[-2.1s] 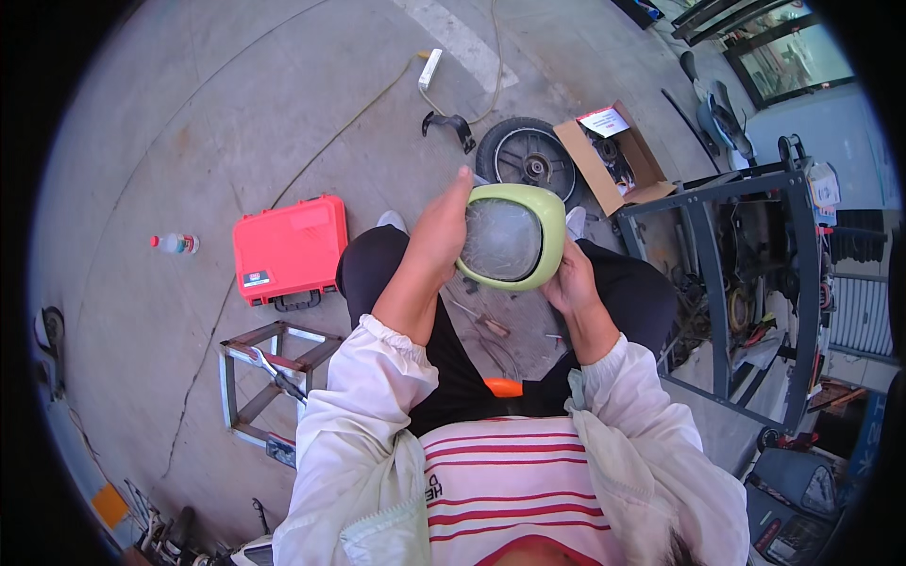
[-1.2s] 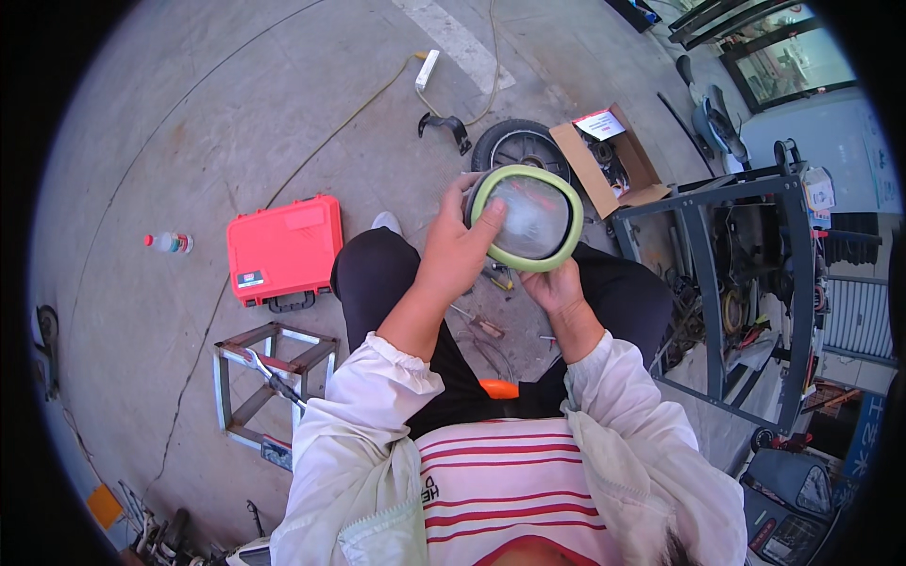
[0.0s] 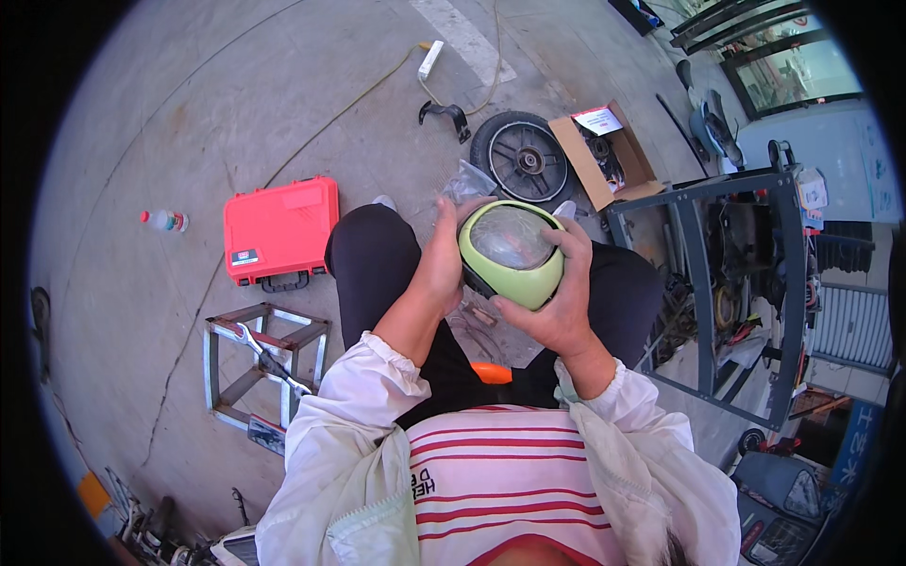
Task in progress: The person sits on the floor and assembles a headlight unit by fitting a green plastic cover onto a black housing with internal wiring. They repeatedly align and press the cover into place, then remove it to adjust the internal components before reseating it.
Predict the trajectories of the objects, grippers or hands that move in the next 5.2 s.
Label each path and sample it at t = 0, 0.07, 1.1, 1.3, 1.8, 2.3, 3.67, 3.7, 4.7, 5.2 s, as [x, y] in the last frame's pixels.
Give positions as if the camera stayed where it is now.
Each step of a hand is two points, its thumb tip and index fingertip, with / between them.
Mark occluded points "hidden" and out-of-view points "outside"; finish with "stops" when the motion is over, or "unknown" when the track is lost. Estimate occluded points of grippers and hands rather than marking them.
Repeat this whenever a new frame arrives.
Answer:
black headlight housing with clear lens: [508, 246] [509, 246] [505, 245] [506, 244] [509, 248] [508, 243] [506, 244] [506, 244] [508, 247] [476, 238]
left hand: [443, 194]/[497, 200] [449, 197]/[499, 201] [460, 208]/[498, 203] [461, 203]/[500, 204] [494, 236]/[504, 213] [495, 238]/[504, 204] [444, 192]/[503, 199] [441, 191]/[503, 198] [476, 211]/[502, 201] [418, 202]/[471, 195]
right hand: [499, 301]/[550, 229] [498, 303]/[550, 232] [499, 297]/[549, 216] [498, 294]/[550, 217] [509, 306]/[545, 216] [513, 303]/[543, 205] [509, 304]/[543, 218] [509, 304]/[544, 217] [510, 310]/[542, 223] [560, 241]/[546, 221]

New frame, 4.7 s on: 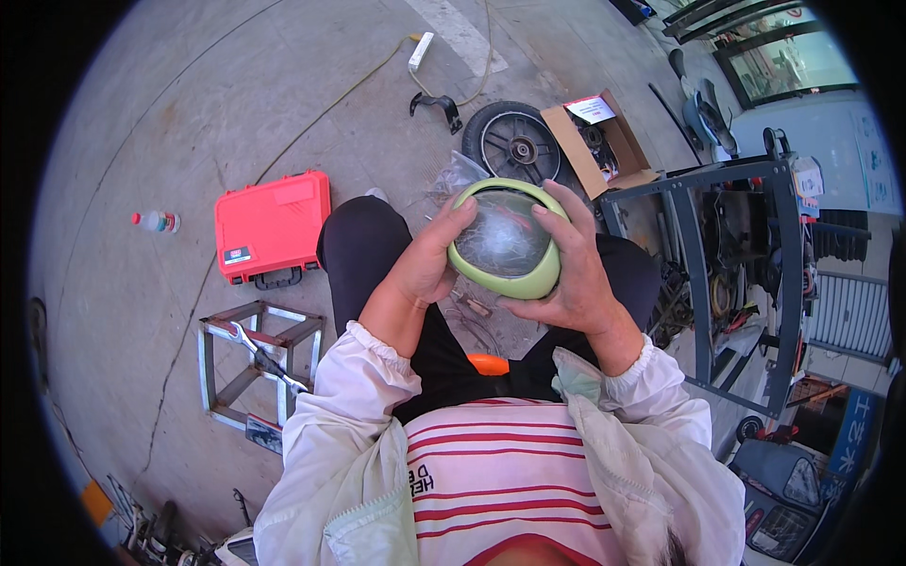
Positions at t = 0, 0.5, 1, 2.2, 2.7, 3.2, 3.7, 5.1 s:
green plastic headlight cover: [507, 239] [496, 232] [470, 240] [481, 281] [482, 270] [486, 269] [480, 229] [514, 224]
black headlight housing with clear lens: [503, 236] [469, 228] [504, 242] [500, 235] [510, 245] [503, 251] [467, 229] [508, 232]
left hand: [469, 200]/[496, 190] [410, 192]/[465, 184] [381, 197]/[442, 178] [408, 191]/[457, 199] [421, 188]/[464, 199] [421, 188]/[465, 205] [414, 180]/[457, 191] [470, 203]/[487, 204]
right hand: [506, 299]/[537, 210] [555, 229]/[540, 209] [554, 229]/[532, 224] [546, 260]/[556, 220] [547, 249]/[551, 236] [554, 245]/[548, 229] [539, 229]/[514, 228] [527, 276]/[547, 209]

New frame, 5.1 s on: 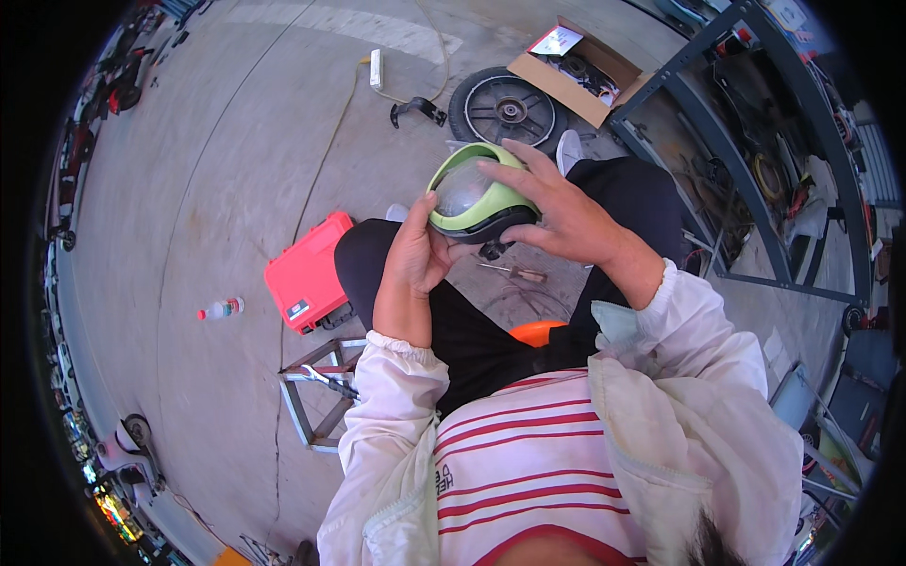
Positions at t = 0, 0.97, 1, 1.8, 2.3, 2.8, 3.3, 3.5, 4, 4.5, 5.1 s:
green plastic headlight cover: [478, 192] [479, 193] [478, 193] [476, 185] [496, 230] [523, 351] [531, 363] [533, 362] [540, 351] [542, 348] [533, 341]
black headlight housing with clear lens: [476, 202] [478, 197] [478, 197] [470, 186] [495, 232] [522, 351] [531, 362] [533, 361] [543, 347] [544, 346] [533, 342]
left hand: [432, 192]/[458, 184] [455, 197]/[452, 175] [457, 199]/[451, 176] [451, 197]/[451, 170] [456, 211]/[459, 185] [519, 327]/[512, 293] [507, 342]/[507, 313] [510, 340]/[509, 314] [525, 348]/[503, 303] [515, 334]/[510, 303] [510, 306]/[516, 289]
right hand: [511, 237]/[487, 167] [504, 237]/[499, 207] [504, 239]/[499, 208] [499, 232]/[486, 210] [529, 227]/[513, 165] [539, 332]/[522, 285] [546, 336]/[526, 303] [547, 333]/[529, 304] [562, 314]/[542, 294] [557, 309]/[535, 296] [542, 304]/[526, 285]

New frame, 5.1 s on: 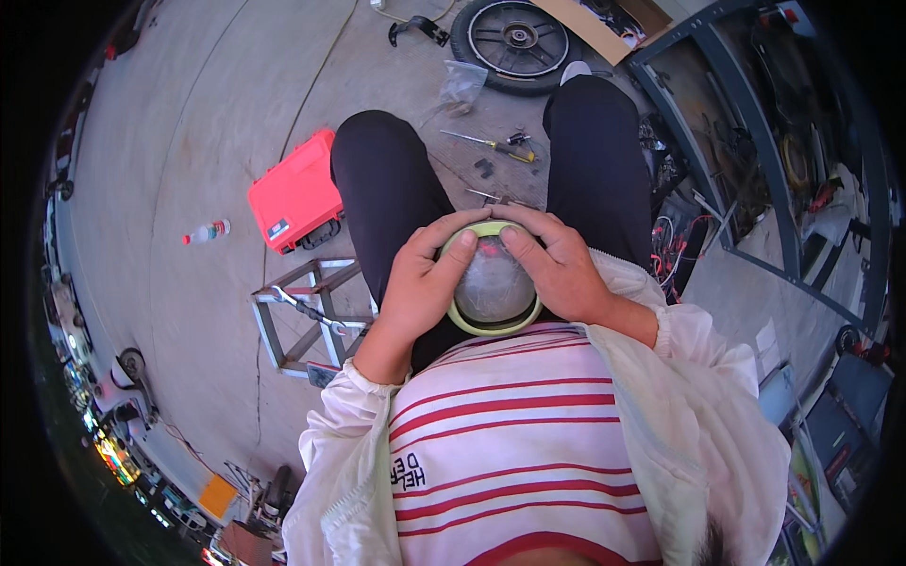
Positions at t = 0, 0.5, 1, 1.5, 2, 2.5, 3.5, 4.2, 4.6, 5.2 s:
green plastic headlight cover: [494, 279] [480, 278] [411, 203] [439, 211] [454, 209] [498, 164] [484, 248] [499, 291] [508, 281] [514, 269]
black headlight housing with clear lens: [494, 280] [479, 281] [437, 197] [467, 204] [486, 202] [487, 167] [483, 247] [497, 291] [511, 282] [517, 271]
left hand: [470, 234]/[483, 216] [455, 231]/[455, 201] [343, 158]/[394, 134] [354, 158]/[392, 161] [348, 156]/[416, 159] [426, 150]/[454, 140] [398, 186]/[459, 174] [473, 264]/[480, 235] [493, 259]/[492, 224] [488, 248]/[490, 209]
right hand: [507, 237]/[494, 213] [480, 251]/[466, 207] [517, 187]/[515, 151] [519, 171]/[519, 142] [543, 155]/[517, 149] [567, 142]/[529, 133] [526, 241]/[515, 178] [515, 269]/[502, 228] [548, 254]/[528, 216] [545, 244]/[545, 204]

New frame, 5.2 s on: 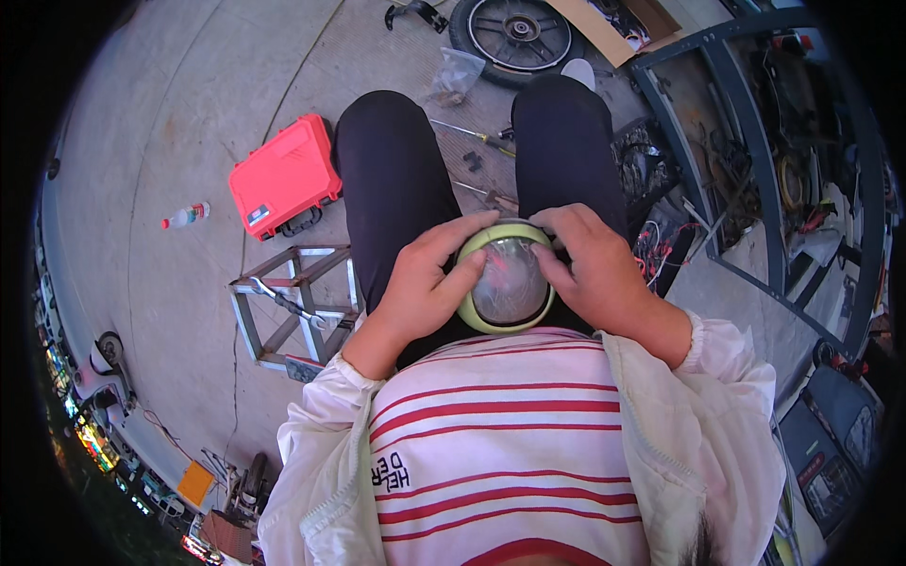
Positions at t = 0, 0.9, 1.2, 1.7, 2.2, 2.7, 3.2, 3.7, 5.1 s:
green plastic headlight cover: [505, 279] [494, 275] [480, 295] [479, 300] [483, 296] [519, 272] stops
black headlight housing with clear lens: [508, 282] [492, 276] [474, 297] [473, 303] [483, 298] [526, 272] [529, 275] [533, 279] [524, 279]
left hand: [480, 256]/[484, 214] [450, 263]/[449, 229] [452, 268]/[466, 231] [435, 276]/[458, 237] [441, 269]/[446, 230] [477, 269]/[479, 233] [482, 247]/[505, 219] [493, 246]/[517, 222] [486, 253]/[482, 230]
right hand: [539, 255]/[542, 214] [506, 334]/[529, 217] [494, 344]/[499, 230] [488, 347]/[491, 232] [507, 280]/[496, 229] [562, 237]/[542, 211] [561, 242]/[551, 216] [561, 244]/[558, 222] [536, 233]/[523, 217]

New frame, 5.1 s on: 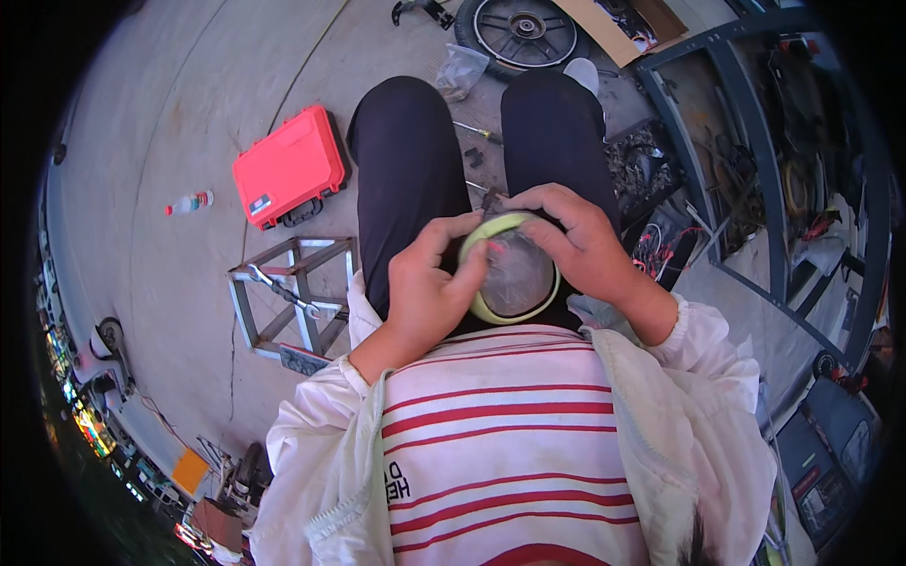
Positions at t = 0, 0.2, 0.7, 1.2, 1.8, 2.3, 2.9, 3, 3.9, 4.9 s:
green plastic headlight cover: [510, 269] [490, 257] [474, 284] [447, 229] [463, 226] [456, 282] [449, 297] [443, 289] [448, 229] [475, 224]
black headlight housing with clear lens: [514, 272] [491, 259] [475, 288] [435, 229] [454, 225] [458, 260] [450, 283] [446, 279] [430, 238] [473, 225]
left hand: [476, 244]/[473, 221] [447, 235]/[446, 207] [466, 242]/[469, 218] [387, 169]/[416, 164] [398, 192]/[416, 165] [439, 282]/[439, 236] [425, 277]/[438, 254] [409, 265]/[424, 245] [374, 168]/[428, 177] [467, 248]/[453, 168]
right hand: [527, 226]/[515, 209] [535, 227]/[510, 200] [494, 255]/[479, 219] [510, 208]/[492, 172] [526, 149]/[480, 157] [471, 319]/[464, 213] [463, 313]/[447, 235] [460, 302]/[446, 223] [517, 152]/[472, 162] [521, 148]/[462, 167]

